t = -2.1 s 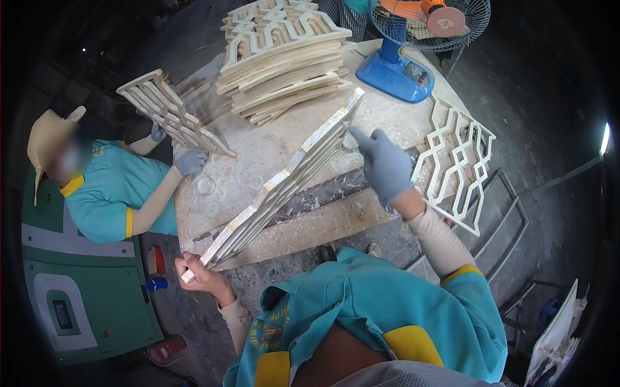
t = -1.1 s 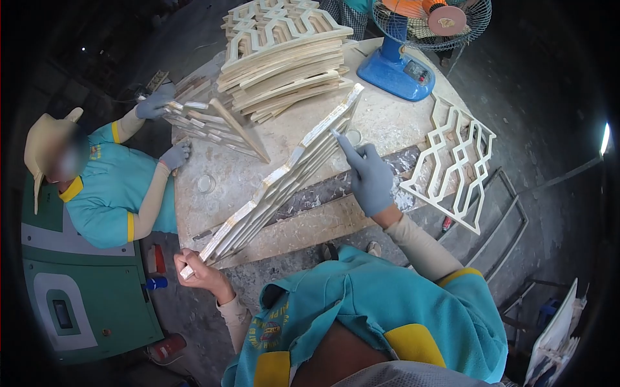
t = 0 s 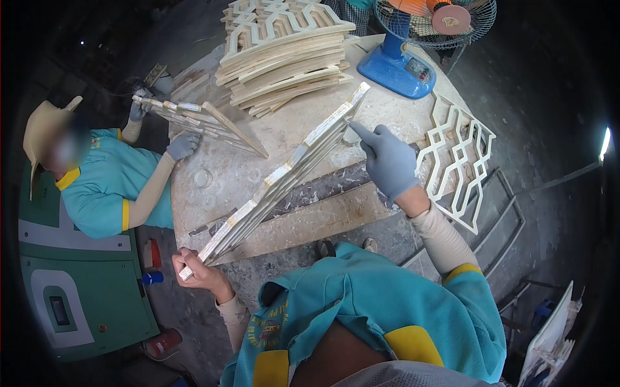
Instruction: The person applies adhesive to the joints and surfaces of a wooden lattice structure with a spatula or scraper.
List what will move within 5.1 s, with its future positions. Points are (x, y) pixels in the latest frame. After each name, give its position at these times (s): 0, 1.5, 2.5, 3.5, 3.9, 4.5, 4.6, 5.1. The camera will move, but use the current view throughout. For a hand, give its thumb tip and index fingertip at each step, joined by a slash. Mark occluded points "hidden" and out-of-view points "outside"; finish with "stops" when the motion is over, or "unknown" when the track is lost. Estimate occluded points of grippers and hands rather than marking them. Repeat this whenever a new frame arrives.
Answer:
thin metal spatula: (350, 124) (350, 130) (315, 162) (324, 159) (317, 160) (310, 169) (317, 162) (325, 151)
right hand: (367, 150)/(349, 127) (365, 151)/(350, 132) (335, 186)/(321, 164) (344, 185)/(329, 163) (335, 180)/(318, 158) (332, 192)/(317, 168) (339, 189)/(322, 164) (350, 174)/(330, 148)

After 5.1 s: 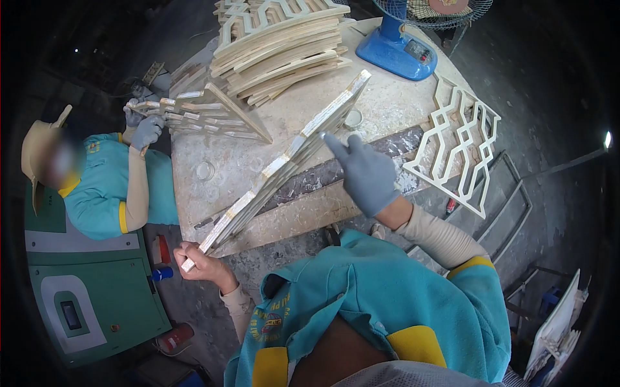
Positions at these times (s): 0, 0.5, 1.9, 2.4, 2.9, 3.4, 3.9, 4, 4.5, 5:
wooden lattice panel: (282, 171) (283, 170) (282, 157) (281, 158) (278, 156) (276, 155) (275, 154) (274, 154) (273, 155) (265, 154)
thin metal spatula: (324, 136) (338, 120) (339, 103) (312, 130) (330, 113) (320, 147) (331, 118) (326, 127) (325, 135) (326, 128)
left hand: (184, 243)/(197, 258) (184, 243)/(196, 258) (181, 233)/(194, 250) (184, 233)/(195, 253) (181, 231)/(191, 250) (178, 227)/(189, 245) (177, 226)/(189, 244) (176, 225)/(189, 243) (176, 225)/(187, 242) (170, 214)/(184, 240)
right hand: (350, 159)/(328, 133) (360, 148)/(343, 121) (358, 128)/(339, 108) (350, 143)/(325, 125) (351, 131)/(334, 115) (344, 155)/(326, 140) (347, 139)/(331, 121) (340, 144)/(324, 130) (339, 151)/(326, 136) (331, 147)/(331, 128)

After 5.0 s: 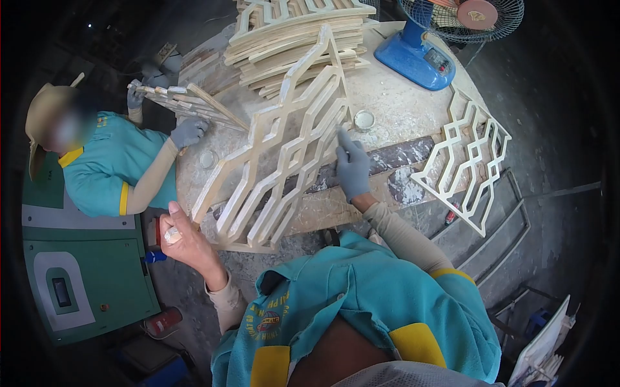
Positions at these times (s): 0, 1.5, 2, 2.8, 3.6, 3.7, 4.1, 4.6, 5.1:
wooden lattice panel: (276, 150) (316, 139) (304, 153) (301, 150) (288, 155) (287, 154) (284, 150) (287, 156) (288, 158)
thin metal spatula: (339, 129) (337, 131) (364, 133) (377, 136) (368, 122) (368, 125) (366, 125) (359, 133) (362, 135)
left hand: (171, 204)/(183, 232) (209, 186)/(208, 225) (220, 178)/(218, 226) (196, 195)/(201, 231) (180, 222)/(188, 243) (179, 219)/(186, 240) (169, 216)/(180, 224) (173, 225)/(188, 232) (176, 227)/(190, 234)
right hand: (342, 149)/(344, 129) (361, 157)/(348, 130) (373, 143)/(366, 136) (395, 153)/(379, 138) (375, 126)/(378, 125) (375, 129)/(377, 127) (379, 143)/(371, 129) (374, 153)/(365, 134) (379, 157)/(373, 136)

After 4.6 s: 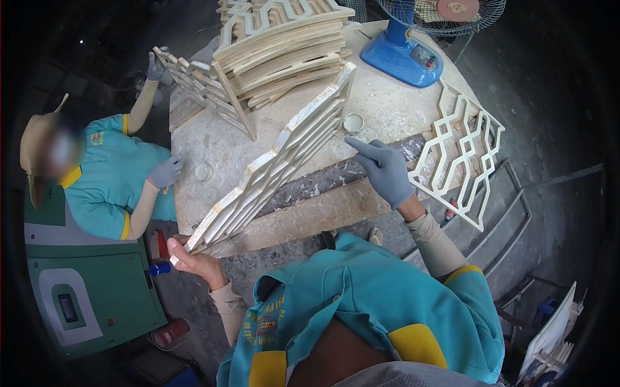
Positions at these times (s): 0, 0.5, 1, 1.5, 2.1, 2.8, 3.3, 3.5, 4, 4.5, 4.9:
wooden lattice panel: (275, 166) (277, 168) (273, 161) (267, 155) (268, 155) (266, 157) (266, 157) stops
thin metal spatula: (344, 138) (347, 140) (354, 145) (329, 160) (318, 159) (321, 146) (323, 136) (321, 138) (322, 142) (309, 157) (302, 163)
left hand: (170, 239)/(185, 245) (173, 241)/(187, 247) (167, 230)/(179, 234) (161, 219)/(172, 222) (161, 219)/(172, 220) (163, 222)/(174, 223) (161, 220)/(173, 222) (158, 217)/(173, 222) stops
right hand: (360, 157)/(350, 139) (365, 161)/(358, 141) (368, 166)/(357, 147) (347, 172)/(334, 159) (333, 172)/(322, 160) (339, 163)/(325, 147) (337, 147)/(324, 136) (341, 150)/(323, 138) (339, 158)/(321, 143) (326, 169)/(313, 156) (317, 177)/(305, 163)

